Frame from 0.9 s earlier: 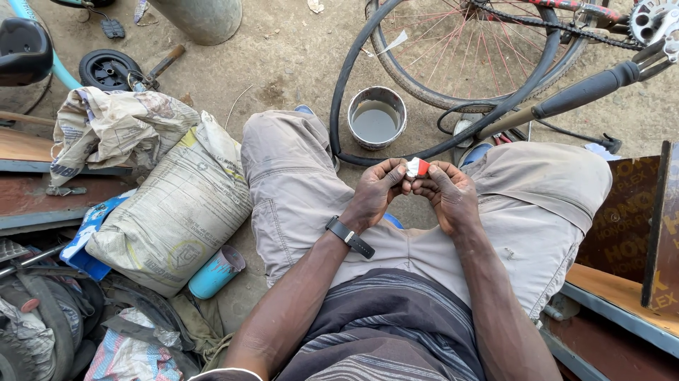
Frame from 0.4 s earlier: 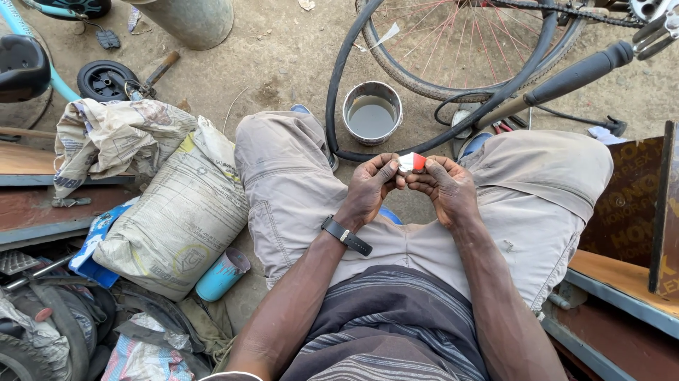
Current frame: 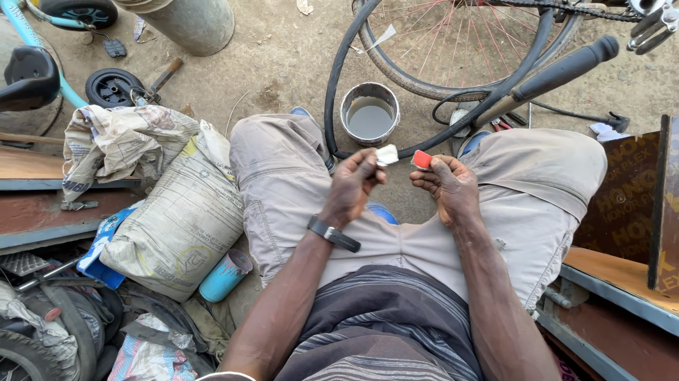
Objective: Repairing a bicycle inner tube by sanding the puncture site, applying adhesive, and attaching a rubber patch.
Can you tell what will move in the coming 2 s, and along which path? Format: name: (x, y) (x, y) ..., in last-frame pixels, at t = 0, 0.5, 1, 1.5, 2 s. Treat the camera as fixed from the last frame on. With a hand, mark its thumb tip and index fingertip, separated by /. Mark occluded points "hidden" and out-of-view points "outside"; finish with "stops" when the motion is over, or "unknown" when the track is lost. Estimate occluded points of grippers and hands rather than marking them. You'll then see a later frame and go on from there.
red rubber patch: (421, 160) (436, 160) (428, 166) (420, 177) (419, 180)
silver foil patch backing: (386, 156) (421, 147) (406, 156) hidden hidden
left hand: (373, 157)/(379, 154) (411, 145)/(409, 144) (409, 152)/(406, 143) (410, 173)/(412, 168) (410, 177)/(406, 175)
right hand: (432, 160)/(430, 161) (449, 159)/(446, 157) (442, 164)/(439, 161) (430, 172)/(428, 172) (427, 173)/(425, 173)

